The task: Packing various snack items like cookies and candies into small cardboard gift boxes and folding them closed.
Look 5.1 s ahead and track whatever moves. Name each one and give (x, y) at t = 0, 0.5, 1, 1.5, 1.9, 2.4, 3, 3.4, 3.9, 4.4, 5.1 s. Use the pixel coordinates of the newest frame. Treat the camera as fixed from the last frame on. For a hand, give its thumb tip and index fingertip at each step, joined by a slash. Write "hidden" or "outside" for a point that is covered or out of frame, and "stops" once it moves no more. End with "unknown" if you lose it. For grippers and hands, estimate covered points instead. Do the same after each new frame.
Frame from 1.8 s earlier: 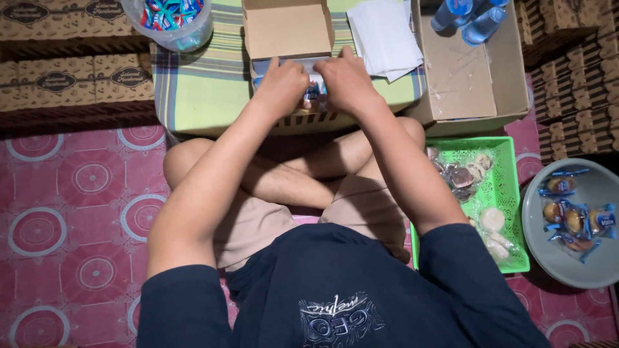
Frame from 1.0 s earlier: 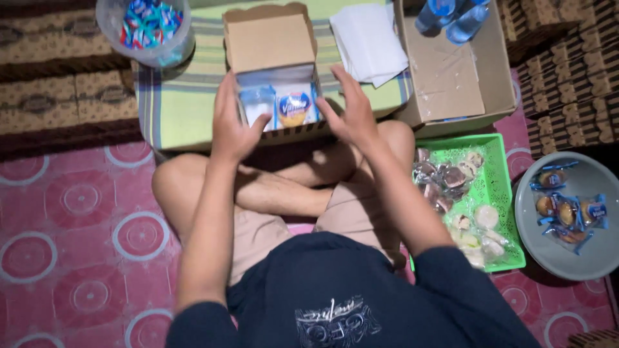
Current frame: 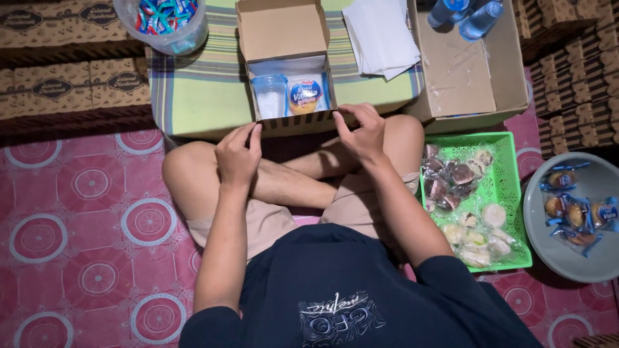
patterned cardboard gift box: (288, 73) (290, 73) (292, 69) (291, 67) (284, 84) (273, 94) (300, 106) (296, 102) (286, 75) stops
plastic-wrapped white and brown pastry: hidden hidden hidden hidden hidden hidden (491, 249) (493, 243) (520, 212) (346, 169) (325, 179)
left hand: (260, 125)/(257, 123) (261, 124)/(260, 123) (253, 70)/(241, 80) (251, 70)/(242, 77) (259, 133)/(243, 103) (270, 154)/(242, 136) (294, 152)/(270, 133) (291, 152)/(265, 131) (338, 183)/(326, 171) (344, 187)/(335, 159) (304, 175)/(296, 159)
right hand: (336, 111)/(339, 106) (337, 108)/(338, 107) (334, 61)/(343, 58) (335, 64)/(339, 59) (339, 131)/(342, 103) (492, 180)/(507, 168) (502, 248)/(525, 247) (481, 245)/(494, 244) (525, 209)/(529, 206) (371, 164)/(370, 152) (344, 170)/(344, 168)

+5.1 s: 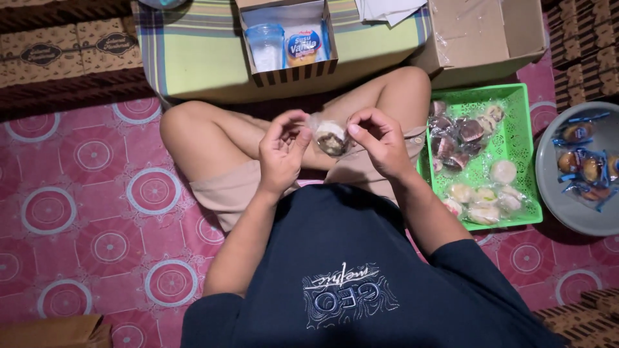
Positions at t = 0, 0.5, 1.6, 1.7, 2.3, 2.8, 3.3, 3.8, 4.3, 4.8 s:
plastic-wrapped white and brown pastry: (331, 137) (326, 139) (318, 129) (316, 129) (317, 130) (311, 132) (320, 104) (304, 115) (311, 115) (331, 95)
left hand: (310, 131)/(301, 114) (298, 124)/(302, 126) (288, 120)/(291, 118) (286, 118)/(289, 118) (294, 119)/(289, 113) (304, 119)/(298, 99) (293, 109)/(289, 98) (293, 100)/(293, 103) (294, 109)/(293, 108) (288, 100)/(280, 73)
right hand: (351, 127)/(351, 126) (356, 127)/(356, 129) (345, 121)/(348, 114) (344, 122)/(346, 118) (344, 120)/(344, 124) (339, 119)/(342, 101) (343, 95)/(342, 91) (332, 102)/(334, 92) (325, 107)/(327, 105) (352, 85)/(355, 86)

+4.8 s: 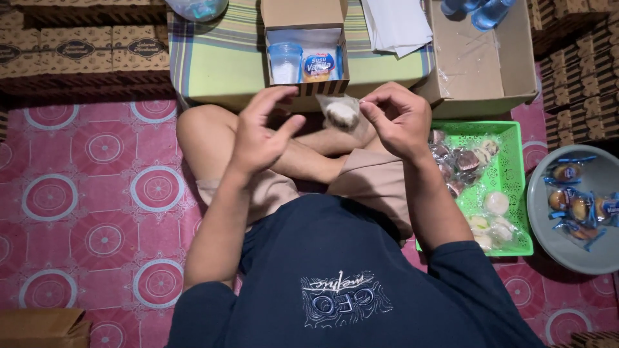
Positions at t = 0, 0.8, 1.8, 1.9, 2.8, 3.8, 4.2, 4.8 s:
plastic-wrapped white and brown pastry: (340, 113) (323, 123) (325, 121) (320, 125) (313, 118) (317, 113) (309, 117) (311, 115)
left hand: (302, 115)/(297, 91) (316, 112)/(318, 111) (308, 115)/(309, 107) (308, 116)/(309, 106) (290, 107)/(278, 92) (297, 116)/(285, 92) (296, 106)/(277, 81) (295, 118)/(289, 106)
right hand: (360, 105)/(362, 106) (343, 117)/(344, 112) (356, 110)/(361, 91) (348, 117)/(348, 112) (345, 106)/(361, 97) (337, 103)/(334, 101) (333, 109)/(331, 108) (340, 107)/(337, 107)

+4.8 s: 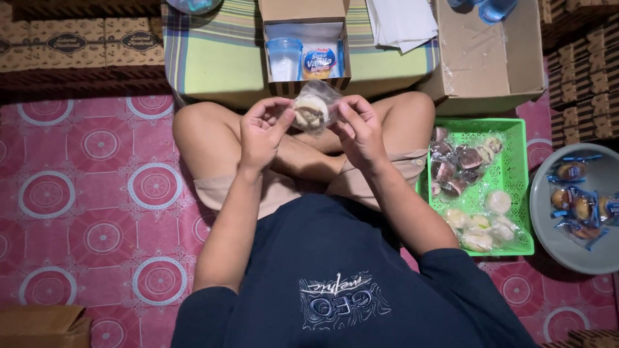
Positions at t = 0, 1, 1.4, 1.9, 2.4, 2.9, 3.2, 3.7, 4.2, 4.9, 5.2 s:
patterned cardboard gift box: (306, 45) (306, 45) (306, 45) (306, 45) (306, 45) (306, 45) (306, 45) (306, 45) (306, 45) (316, 36) (317, 29)
plastic-wrapped white and brown pastry: (311, 111) (324, 59) (325, 35) (330, 34) (329, 39) stops
left hand: (294, 114)/(289, 101) (298, 37)/(298, 9) (299, 15)/(303, 1) (326, 43)/(321, 31) outside outside outside (334, 70)/(347, 64) (253, 3)/outside (274, 8)/(274, 8) outside
right hand: (342, 103)/(339, 104) (352, 39)/(352, 36) (343, 15)/(351, 8) (335, 34)/(343, 28) (379, 54)/(383, 51) (384, 57)/(386, 52) (383, 57)/(386, 52) (378, 56)/(384, 55) (389, 48)/(391, 43) (353, 8)/(353, 9) (357, 2)/outside

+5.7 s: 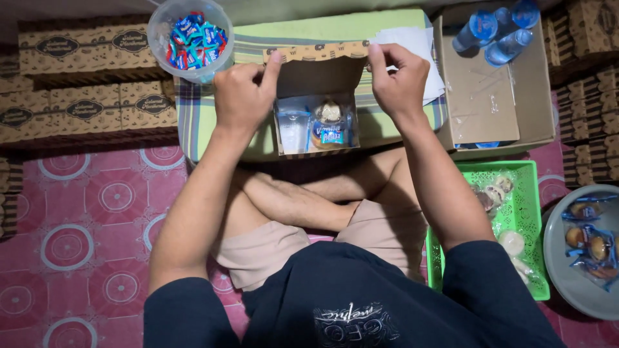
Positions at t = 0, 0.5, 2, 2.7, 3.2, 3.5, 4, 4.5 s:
patterned cardboard gift box: (317, 102) (316, 103) (315, 123) (307, 135) (246, 176) (65, 164) outside outside
left hand: (274, 56)/(265, 78) (270, 60)/(262, 78) (272, 115)/(266, 100) (287, 148)/(266, 127) (244, 193)/(240, 198) (78, 188)/(82, 193) outside outside
right hand: (373, 49)/(368, 51) (369, 55)/(375, 43) (368, 115)/(357, 98) (341, 156)/(349, 131) (300, 204)/(303, 168) (281, 222)/(274, 200) (283, 215)/(278, 193) (279, 217)/(280, 196)

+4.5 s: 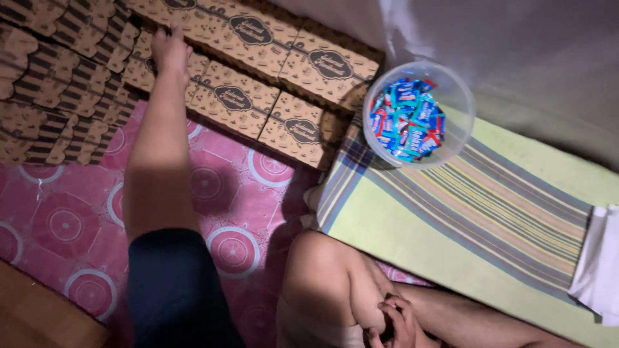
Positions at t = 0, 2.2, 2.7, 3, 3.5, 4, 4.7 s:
patterned cardboard gift box: hidden outside outside (451, 274) (457, 304) (449, 330) (442, 263)
right hand: (368, 329)/(379, 307) outside outside (459, 312)/(465, 304) (474, 334)/(501, 316) (485, 346)/(536, 334) (508, 297)/(507, 283)

